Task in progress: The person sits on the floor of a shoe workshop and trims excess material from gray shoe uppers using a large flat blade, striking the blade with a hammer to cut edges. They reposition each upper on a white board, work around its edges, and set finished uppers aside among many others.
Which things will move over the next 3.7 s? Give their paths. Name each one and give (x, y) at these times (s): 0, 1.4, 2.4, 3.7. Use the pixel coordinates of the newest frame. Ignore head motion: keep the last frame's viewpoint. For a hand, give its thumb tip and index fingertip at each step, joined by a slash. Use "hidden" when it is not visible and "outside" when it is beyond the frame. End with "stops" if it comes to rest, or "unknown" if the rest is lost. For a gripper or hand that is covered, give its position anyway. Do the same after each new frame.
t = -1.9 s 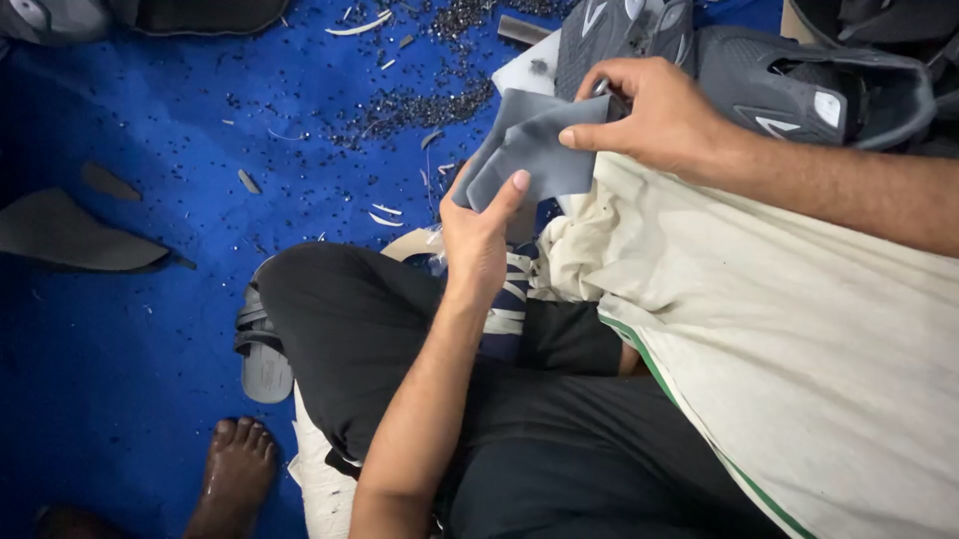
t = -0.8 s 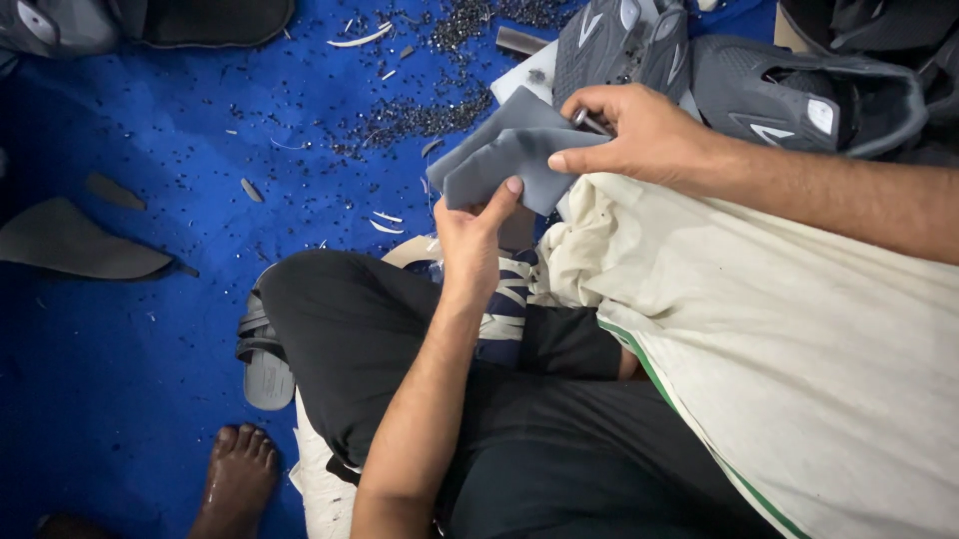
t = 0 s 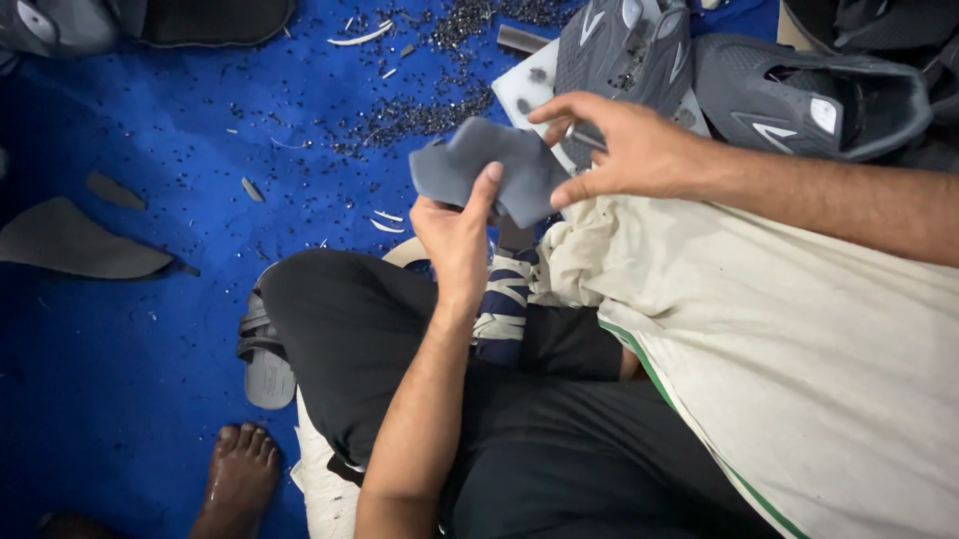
gray fabric piece: (487, 169) (562, 187) (532, 160) (554, 200)
metal hole punch: (584, 139) (595, 155) (615, 112) (629, 149)
left hand: (492, 169)/(482, 165) (485, 177)/(464, 161) (512, 182)/(506, 154) (522, 218)/(513, 193)
right hand: (555, 207)/(536, 119) (580, 187)/(574, 188) (594, 148)/(570, 112) (611, 161)/(600, 152)

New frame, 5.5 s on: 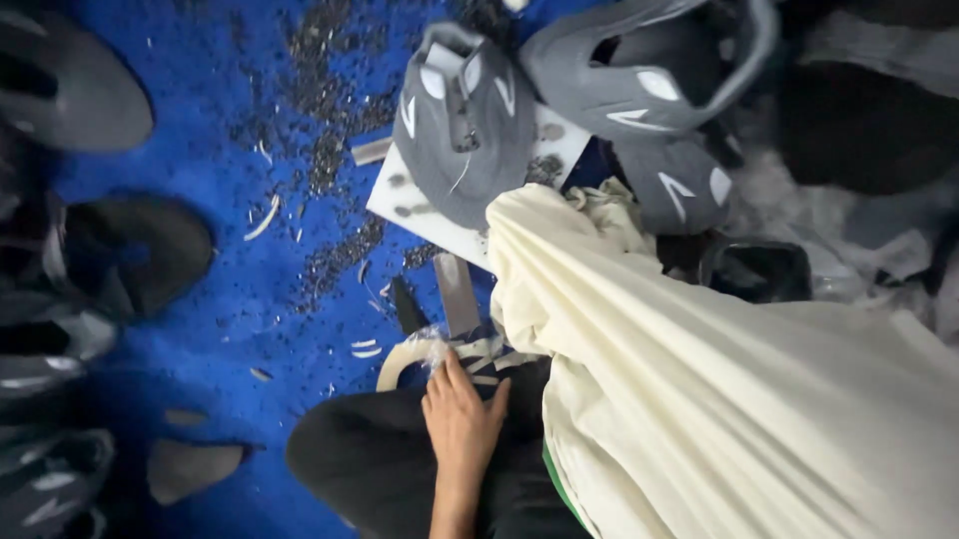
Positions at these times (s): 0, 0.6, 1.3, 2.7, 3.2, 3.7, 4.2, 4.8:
metal hole punch: hidden (474, 77) (474, 121) (466, 85) (460, 48) (458, 34) (452, 25) (429, 126)
flat metal bar with cloth-wrapped handle: (468, 332) (465, 356) (392, 421) (444, 247) (375, 371) (257, 377) (412, 250) (403, 276)
left hand: (501, 380)/(444, 346) (489, 386)/(464, 362) (466, 298)/(418, 286) (474, 245)/(431, 234) (457, 241)/(404, 233) (433, 279)/(374, 269) (465, 287)/(431, 290) (455, 264)/(422, 266)
right hand: outside/(817, 10) (463, 83)/(464, 80) (469, 119)/(444, 114) (454, 87)/(448, 81) (448, 54)/(453, 62) (450, 4)/(449, 21) (429, 29)/(425, 29) (423, 126)/(409, 120)

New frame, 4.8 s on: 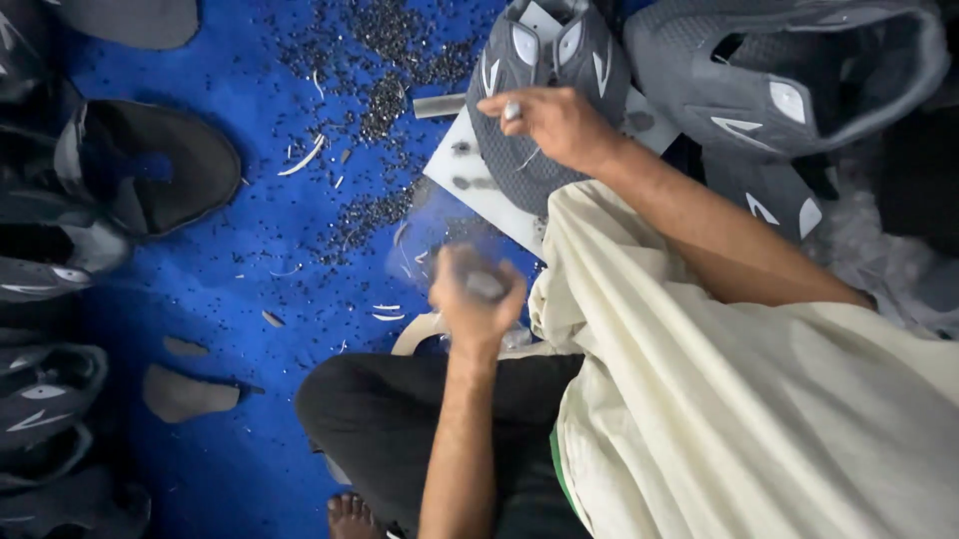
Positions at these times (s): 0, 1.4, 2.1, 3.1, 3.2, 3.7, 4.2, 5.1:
metal hole punch: (512, 112) (526, 40) (531, 4) (805, 128) (814, 131) (615, 159) (594, 121) (562, 63)
flat metal bar with cloth-wrapped handle: (465, 266) (422, 182) (356, 450) (518, 354) stops
gray shoe upper with white accents: (545, 102) (545, 102) (545, 102) outside outside hidden hidden hidden
gray shoe upper with white accents: (779, 78) (779, 78) (779, 78) (792, 79) (795, 77) (540, 187) outside (536, 110)
left hand: (517, 264)/(482, 259) (511, 269)/(468, 271) (473, 310)/(398, 311) (323, 32)/(290, 24) (315, 54)/(279, 45) (477, 200)/(458, 178) (460, 35)/outside (531, 383)/(483, 331)
right hand: (506, 111)/(493, 100) (522, 7)/(512, 16) outside (770, 132)/(807, 99) (779, 134)/(814, 102) (585, 194)/(571, 129) unknown

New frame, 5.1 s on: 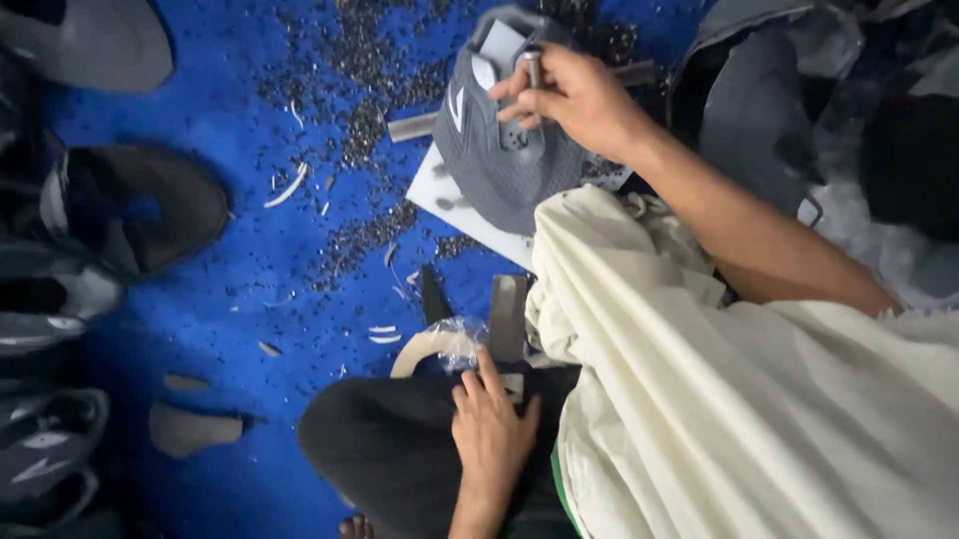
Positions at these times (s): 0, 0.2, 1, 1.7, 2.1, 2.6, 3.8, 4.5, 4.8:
metal hole punch: (535, 78) (528, 103) (554, 67) (537, 56) hidden hidden (485, 107) (478, 145) (489, 59)
flat metal bar with cloth-wrapped handle: (508, 352) (502, 376) (483, 247) (460, 227) (502, 206) (501, 182) outside (450, 286) (305, 373)
left hand: (530, 396)/(479, 346) (521, 402)/(480, 365) (526, 297)/(494, 290) (516, 286)/(478, 284) (530, 265)/(491, 241) (525, 256)/(487, 234) (498, 411)/(464, 394) (495, 293)/(458, 281) (471, 325)/(405, 324)
right hand: (526, 95)/(523, 93) (515, 109)/(513, 112) (541, 67)/(534, 78) (524, 57)/(520, 66) (522, 92)/(509, 89) (507, 85)/(501, 74) (475, 113)/(470, 116) (482, 129)/(463, 126) (478, 55)/(474, 64)

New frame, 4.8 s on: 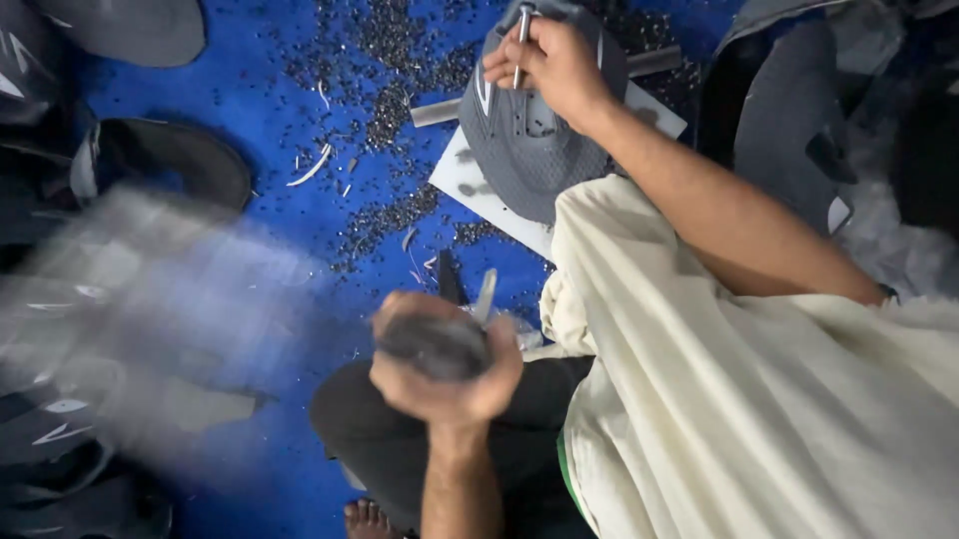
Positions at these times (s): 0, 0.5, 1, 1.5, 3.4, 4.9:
metal hole punch: (521, 45) (523, 38) (524, 16) (571, 23) hidden (550, 120)
flat metal bar with cloth-wrapped handle: (345, 337) (359, 260) (402, 199) (491, 300) (521, 360) (428, 468)
gray shoe upper with white accents: (791, 127) (791, 127) (791, 127) (791, 127) outside (548, 119)
left hand: (499, 306)/(433, 302) (505, 290)/(458, 288) (500, 275)/(458, 273) (521, 347)/(497, 340) (448, 51)/outside (527, 398)/(433, 339)
right hand: (510, 40)/(505, 49) (512, 23)/(506, 33) outside/(511, 4) (561, 22)/(546, 41) unknown

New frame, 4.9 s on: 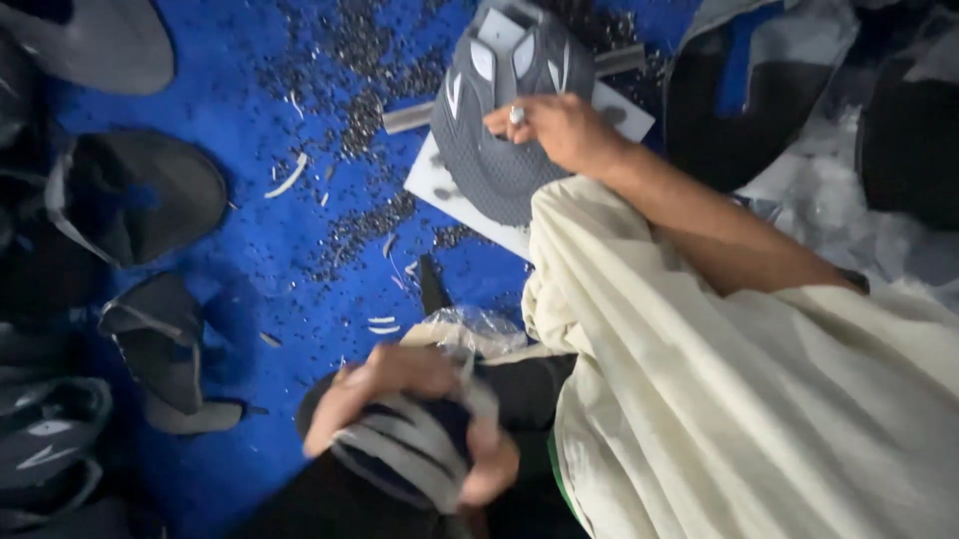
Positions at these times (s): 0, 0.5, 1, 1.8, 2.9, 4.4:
metal hole punch: (517, 117) (525, 69) (524, 58) (523, 41) (526, 32) (480, 69)
flat metal bar with cloth-wrapped handle: (382, 464) (415, 254) (500, 198) (317, 304) (441, 241) (393, 396)
left hand: (490, 391)/(390, 337) (495, 304)/(459, 300) (527, 266)/(493, 250) (496, 284)/(448, 285) (494, 286)/(459, 286) (475, 269)/(430, 268)
right hand: (514, 121)/(497, 117) (513, 66)/(506, 73) (515, 104)/(498, 101) (511, 34)/(508, 43) (514, 16)/(511, 28) (470, 72)/(469, 77)

